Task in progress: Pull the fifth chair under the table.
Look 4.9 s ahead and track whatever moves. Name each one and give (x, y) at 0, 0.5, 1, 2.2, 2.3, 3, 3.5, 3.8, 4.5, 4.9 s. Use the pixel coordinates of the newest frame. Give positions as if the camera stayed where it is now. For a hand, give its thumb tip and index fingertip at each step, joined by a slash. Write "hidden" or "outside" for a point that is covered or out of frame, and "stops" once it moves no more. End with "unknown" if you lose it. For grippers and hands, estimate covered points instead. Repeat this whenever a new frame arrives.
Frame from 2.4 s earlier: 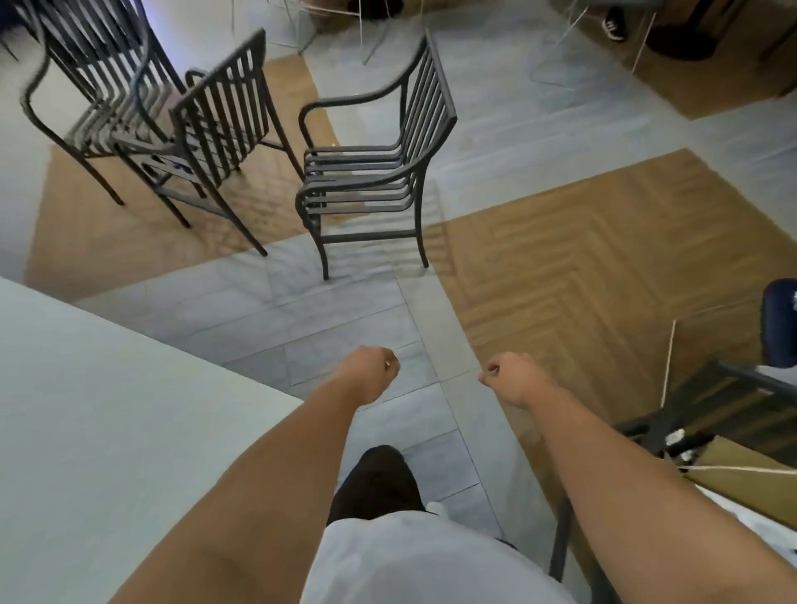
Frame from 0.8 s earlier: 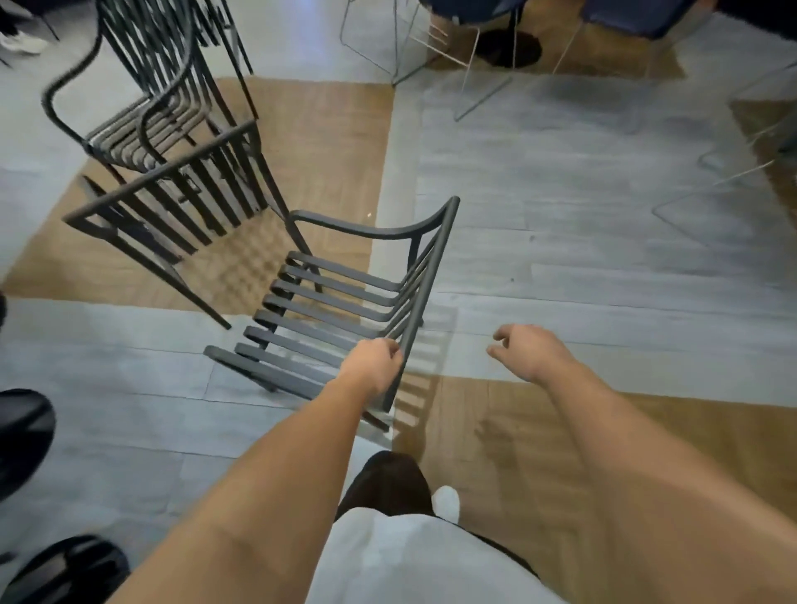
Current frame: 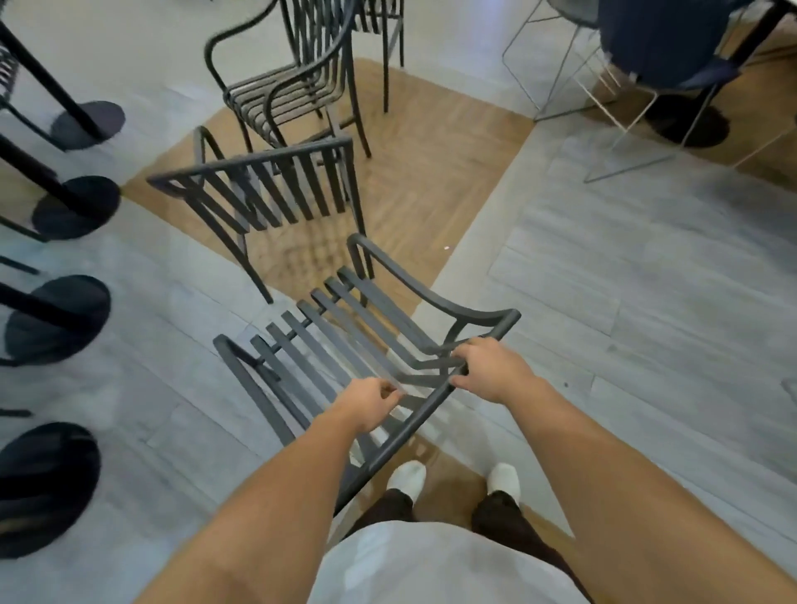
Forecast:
dark gray slatted armchair: (367, 355) (365, 366) (362, 371) (372, 397) (371, 399) (378, 386) (361, 385) (338, 393) (219, 424) (151, 437)
left hand: (400, 389)/(393, 396) (424, 438)/(387, 421) (374, 456)/(383, 426) (449, 477)/(438, 443) (458, 474)/(447, 448) (489, 421)/(469, 400) (470, 386)/(452, 374) (440, 397)/(416, 381) (260, 452)/(256, 432) (164, 462)/(162, 440)
right hand: (450, 374)/(455, 356) (458, 388)/(447, 372) (456, 375)/(447, 378) (482, 368)/(469, 378) (482, 366)/(468, 378) (478, 318)/(467, 339) (445, 299)/(439, 318) (412, 305)/(408, 325) (262, 346)/(258, 369) (173, 356)/(168, 379)

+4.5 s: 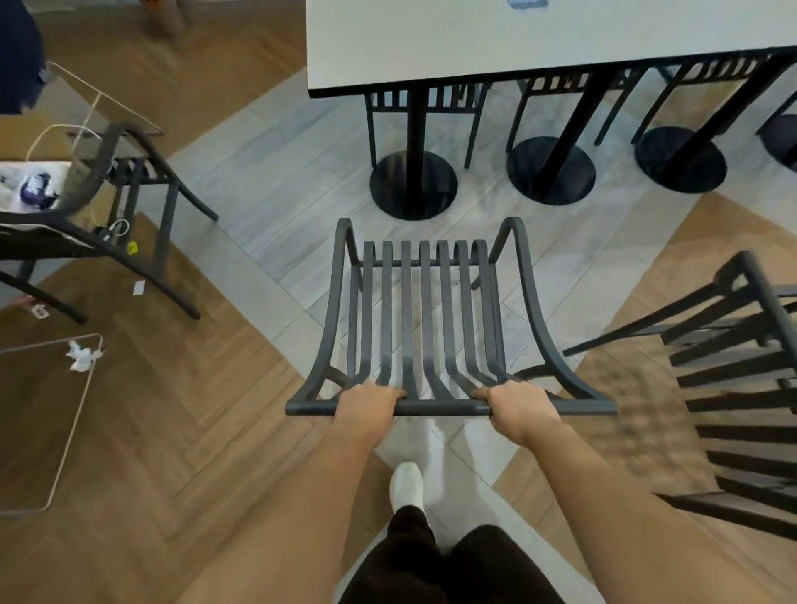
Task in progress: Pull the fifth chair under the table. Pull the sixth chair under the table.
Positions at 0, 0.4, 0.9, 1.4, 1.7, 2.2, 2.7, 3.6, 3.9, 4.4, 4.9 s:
dark gray slatted armchair: (430, 326) (428, 274) (429, 231) (424, 200) (423, 193) (423, 190) (416, 196) stops
dark gray slatted armchair: (735, 386) (735, 386) (735, 386) (735, 386) (735, 386) (735, 386) (735, 386) (735, 386) (735, 386) (724, 403) (709, 408)
left hand: (381, 401)/(404, 392) (390, 309)/(412, 302) (396, 233)/(417, 226) (396, 195)/(412, 189) (397, 189)/(411, 185) (429, 178)/(424, 180) (508, 175)/(506, 182) (703, 378)/(699, 375) (790, 388)/outside outside (770, 335)/(767, 341)
right hand: (499, 403)/(472, 393) (494, 306)/(471, 300) (493, 227)/(475, 229) (483, 185)/(465, 189) (477, 175)/(463, 178) (480, 162)/(488, 165) (559, 198)/(569, 196) (760, 433)/(764, 445) outside outside outside

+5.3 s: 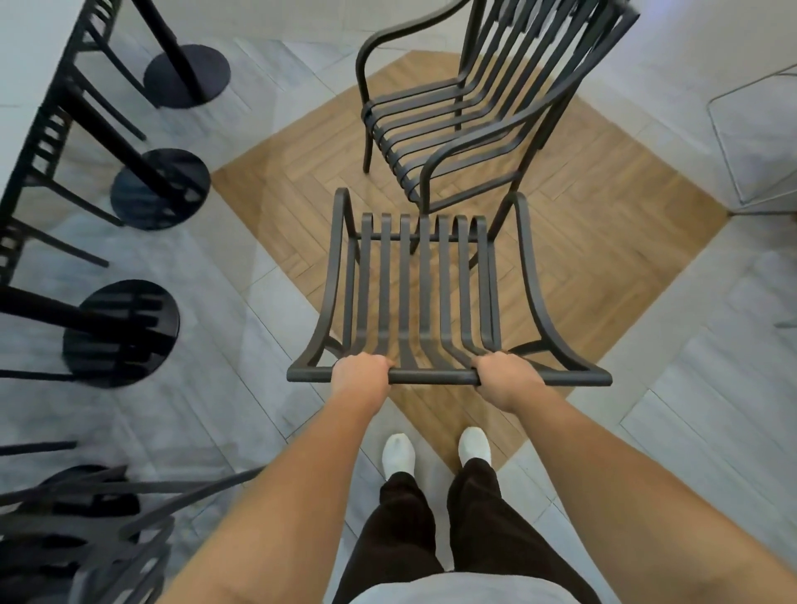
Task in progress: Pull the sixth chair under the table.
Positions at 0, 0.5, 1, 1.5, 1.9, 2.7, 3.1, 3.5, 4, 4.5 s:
dark gray slatted armchair: (421, 296) (429, 316) (426, 357) (433, 418) (451, 459) (464, 402) (417, 366) (332, 344) (230, 293) (151, 262)
left hand: (380, 376)/(386, 374) (395, 402)/(402, 396) (434, 477)/(435, 466) (490, 562)/(489, 538) (543, 600)/(534, 570) (555, 510)/(547, 489) (492, 447)/(483, 438) (401, 407)/(396, 395) (292, 364)/(289, 353) (218, 324)/(212, 321)
right hand: (480, 379)/(475, 378) (495, 393)/(490, 393) (525, 431)/(515, 426) (558, 463)/(549, 458) (589, 481)/(579, 478) (570, 391)/(564, 391) (508, 338)/(503, 344) (419, 297)/(416, 308) (310, 262)/(312, 266) (227, 228)/(229, 239)

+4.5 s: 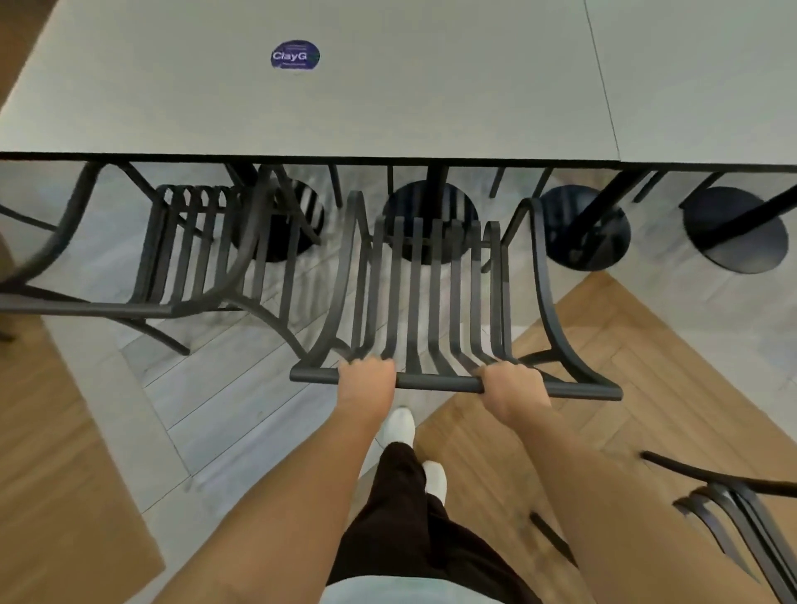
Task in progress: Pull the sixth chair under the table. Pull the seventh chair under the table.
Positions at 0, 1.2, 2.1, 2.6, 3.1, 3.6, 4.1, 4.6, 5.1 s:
dark gray slatted armchair: (438, 309) (439, 274) (395, 267) stops
left hand: (373, 382)/(381, 371) (482, 333)/(475, 324) outside outside outside outside outside outside outside
right hand: (485, 380)/(475, 379) (528, 310)/(530, 315) outside outside outside outside outside outside outside

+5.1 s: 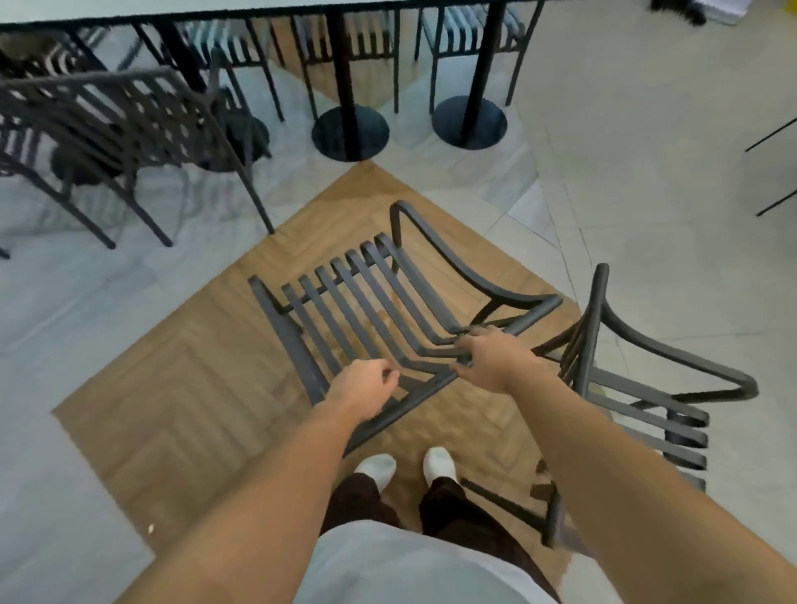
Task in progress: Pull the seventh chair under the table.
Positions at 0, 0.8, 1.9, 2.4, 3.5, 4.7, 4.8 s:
dark gray slatted armchair: (380, 324) (382, 328) (303, 323) (296, 293) (305, 146) (298, 37) (300, 34)
left hand: (396, 368)/(392, 370) (389, 413)/(394, 405) (226, 399)/(245, 390) (229, 356)/(242, 349) (259, 185)/(270, 184) (271, 79)/(278, 80) (272, 75)/(279, 76)
right hand: (451, 363)/(453, 347) (465, 367)/(462, 359) (317, 378)/(323, 380) (317, 342)/(320, 345) (335, 171)/(337, 179) (332, 76)/(333, 81) (333, 74)/(334, 79)

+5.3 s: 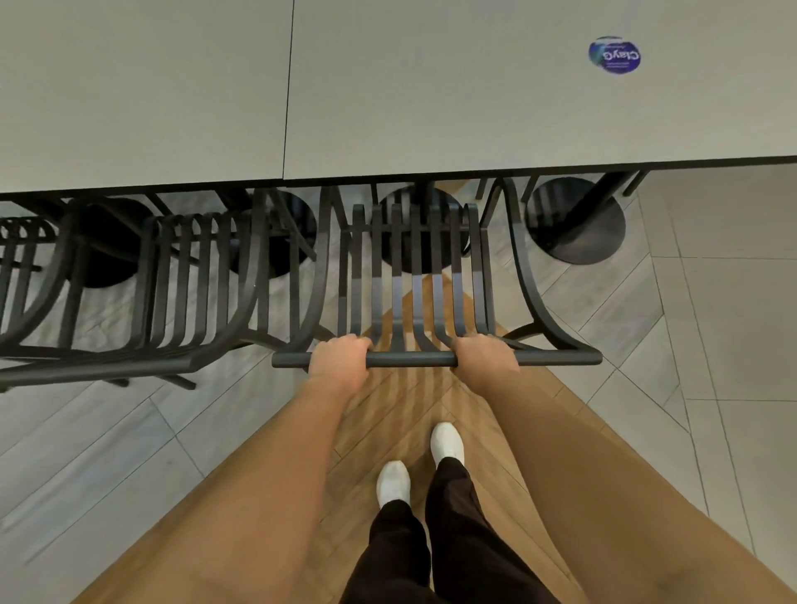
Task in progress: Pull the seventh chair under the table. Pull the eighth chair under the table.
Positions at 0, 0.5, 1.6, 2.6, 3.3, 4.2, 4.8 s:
dark gray slatted armchair: (417, 284) (443, 343) outside stops
left hand: (365, 360)/(372, 346) (468, 380)/(466, 364) outside outside outside outside outside
right hand: (459, 359)/(456, 355) (508, 390)/(512, 381) outside outside outside outside outside

